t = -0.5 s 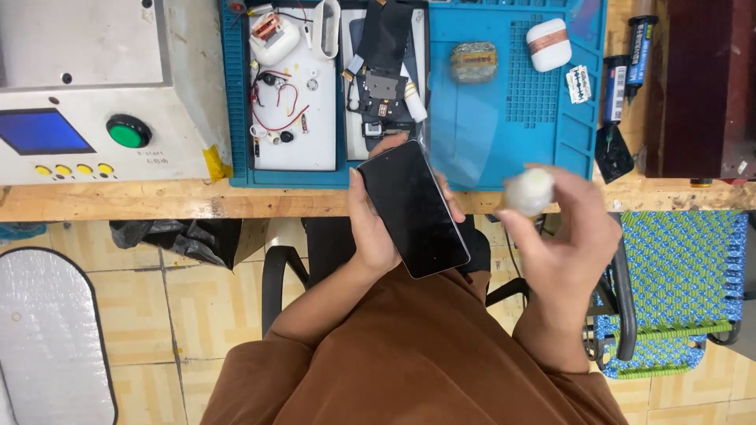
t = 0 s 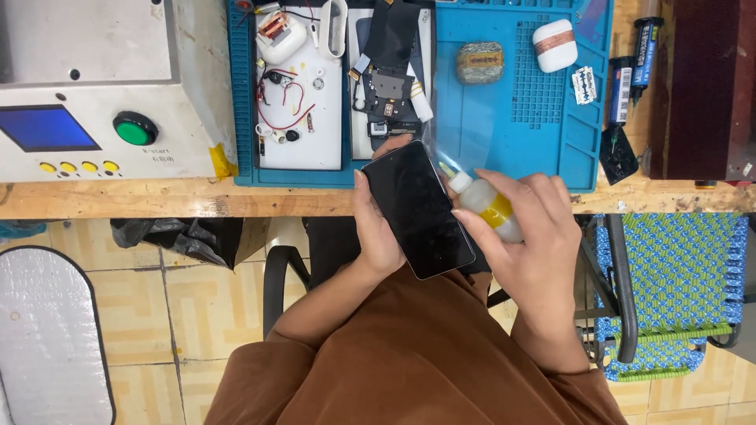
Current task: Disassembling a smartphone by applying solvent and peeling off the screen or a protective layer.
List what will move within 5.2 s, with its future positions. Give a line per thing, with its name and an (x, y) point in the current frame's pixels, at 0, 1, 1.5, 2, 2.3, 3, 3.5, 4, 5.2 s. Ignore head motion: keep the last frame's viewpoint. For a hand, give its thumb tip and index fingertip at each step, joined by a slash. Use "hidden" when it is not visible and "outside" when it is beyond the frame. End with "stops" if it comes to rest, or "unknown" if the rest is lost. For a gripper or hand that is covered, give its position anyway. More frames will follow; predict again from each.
black smartphone: (418, 209) (401, 234) (412, 230) (419, 218) (415, 219) (412, 221) (411, 221) (413, 225) (415, 236)
solvent squeeze bottle with yellow label: (487, 205) (572, 136) stops
clear plastic sheet: (465, 124) (460, 145) (498, 117) (521, 108) (512, 108) (453, 153) (486, 121) (512, 118) (469, 134)
left hand: (360, 169)/(409, 143) (352, 191)/(406, 169) (366, 190)/(415, 173) (378, 176)/(418, 166) (373, 177)/(414, 166) (369, 180)/(415, 165) (365, 185)/(413, 169) (364, 192)/(406, 179) (341, 206)/(407, 175)
right hand: (455, 210)/(482, 175) (495, 221)/(456, 209) (440, 177)/(446, 180) (440, 161)/(448, 174) (432, 159)/(440, 172) (427, 159)/(437, 171) (432, 171)/(441, 170) (434, 179)/(444, 186) (669, 16)/(692, 35)

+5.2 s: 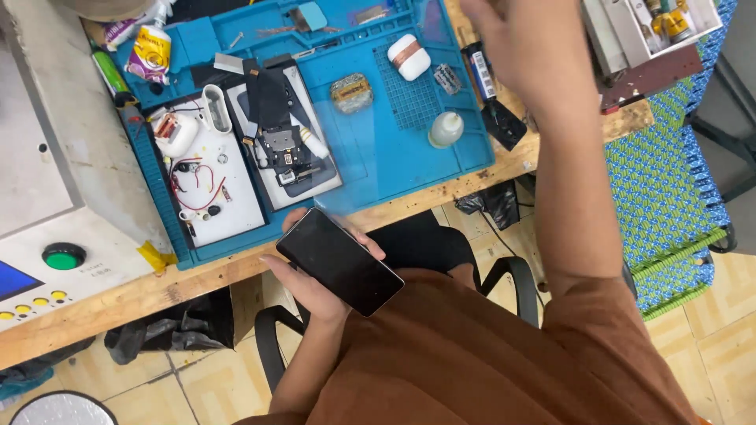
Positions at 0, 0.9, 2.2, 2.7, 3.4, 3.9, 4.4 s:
black smartphone: (340, 261) (341, 260) (330, 219) (321, 233) (322, 234) (325, 231) (331, 229)
clear plastic sheet: (353, 159) (341, 166) (348, 135) (360, 145) (407, 131) (422, 135) (421, 133)
left hand: (263, 259)/(314, 212) (292, 247)/(313, 219) (276, 204)/(307, 171) (263, 213)/(310, 188) (264, 216)/(325, 192) (273, 208)/(334, 188) (275, 212)/(336, 186)
right hand: (472, 12)/(492, 22) (424, 32)/(441, 38) unknown

